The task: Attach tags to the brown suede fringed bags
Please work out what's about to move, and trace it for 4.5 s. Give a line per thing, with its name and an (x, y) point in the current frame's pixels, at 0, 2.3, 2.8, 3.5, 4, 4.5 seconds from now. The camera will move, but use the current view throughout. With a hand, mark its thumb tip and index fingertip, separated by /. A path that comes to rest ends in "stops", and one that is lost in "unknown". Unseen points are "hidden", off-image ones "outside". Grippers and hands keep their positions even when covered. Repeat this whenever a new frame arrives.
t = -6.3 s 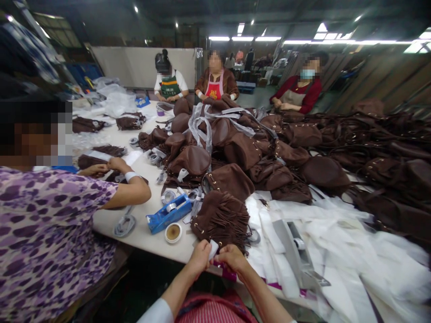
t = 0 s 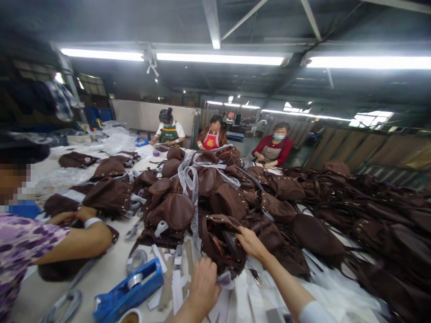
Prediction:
brown suede fringed bag: (222, 244) (214, 253) stops

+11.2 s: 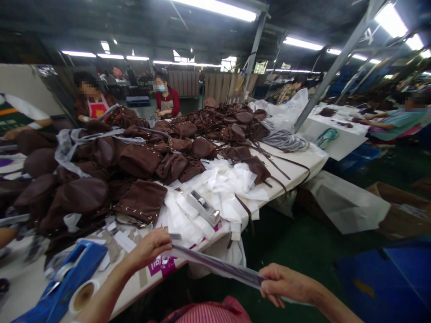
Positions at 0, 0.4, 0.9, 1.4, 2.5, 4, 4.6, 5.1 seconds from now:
plastic-wrapped bag strap: (219, 266) (228, 270) (248, 300) (248, 286) (234, 282) (223, 276) (244, 256) (199, 194)
left hand: (173, 245)/(166, 254) (169, 249)/(161, 259) (229, 290)/(235, 263) (214, 275)/(217, 287) (220, 271)/(225, 265) (218, 283)/(209, 291) (228, 273)/(225, 277) (187, 244)/(190, 227)
right hand: (263, 291)/(265, 299) (290, 299)/(294, 309) (274, 299)/(282, 309) (250, 266)/(257, 314) (241, 291)/(239, 303) (243, 283)/(236, 282) (263, 236)/(271, 273) (259, 197)/(219, 183)

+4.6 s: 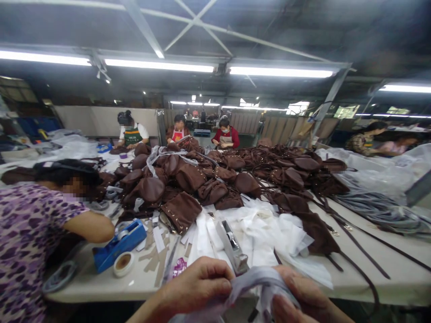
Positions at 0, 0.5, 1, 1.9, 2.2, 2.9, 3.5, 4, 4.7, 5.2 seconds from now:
plastic-wrapped bag strap: (255, 283) (227, 199) (202, 199) (187, 170) (171, 125) outside hidden (64, 53) outside outside
left hand: (235, 288)/(232, 295) (211, 232)/(215, 229) unknown
right hand: (278, 271)/(278, 315) (257, 202)/(238, 189) (206, 206)/(192, 212) (183, 149)/(183, 172) (167, 97)/(163, 103) unknown

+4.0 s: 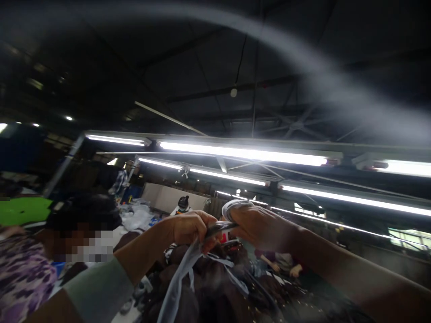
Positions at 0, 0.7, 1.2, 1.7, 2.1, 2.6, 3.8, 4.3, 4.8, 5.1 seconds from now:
plastic-wrapped bag strap: (228, 218) (197, 279) (183, 265) (167, 242) (156, 230) (148, 232) (152, 281) outside outside (180, 271)
left hand: (202, 240)/(220, 240) (184, 291)/(188, 291) (168, 265)/(169, 267) (147, 243)/(150, 234) (127, 252)/(130, 260) (118, 293)/(121, 297) (129, 307)/outside outside outside/(160, 320) (171, 258)/(166, 262)
right hand: (230, 230)/(235, 229) (199, 247)/(208, 290) (195, 233)/(183, 254) (182, 219)/(171, 227) (166, 213)/(158, 213) (144, 220)/(141, 217) (145, 308)/(155, 305) (168, 317)/outside (193, 288)/outside (188, 242)/(174, 276)

